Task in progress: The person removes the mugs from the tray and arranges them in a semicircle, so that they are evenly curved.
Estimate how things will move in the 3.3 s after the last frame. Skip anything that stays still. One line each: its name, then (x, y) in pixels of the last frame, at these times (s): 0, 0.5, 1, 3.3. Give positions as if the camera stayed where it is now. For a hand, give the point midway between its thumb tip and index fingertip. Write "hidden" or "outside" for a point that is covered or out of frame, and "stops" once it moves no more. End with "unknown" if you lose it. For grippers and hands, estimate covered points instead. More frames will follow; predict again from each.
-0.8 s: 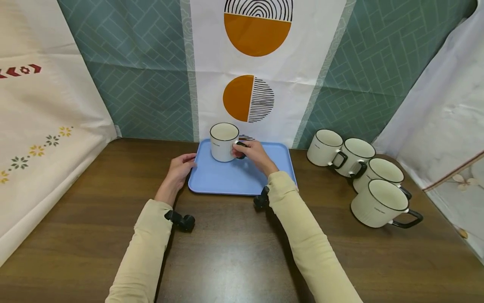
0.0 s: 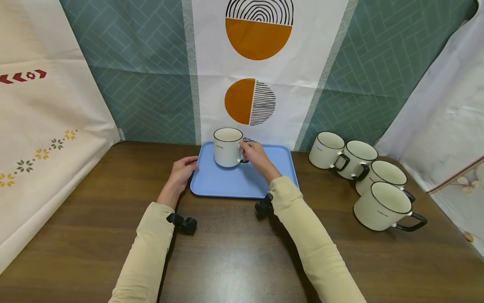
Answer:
white enamel mug with black rim and handle: (228, 147) (252, 149) (284, 171) hidden
right hand: (239, 147) (267, 150) (309, 174) unknown

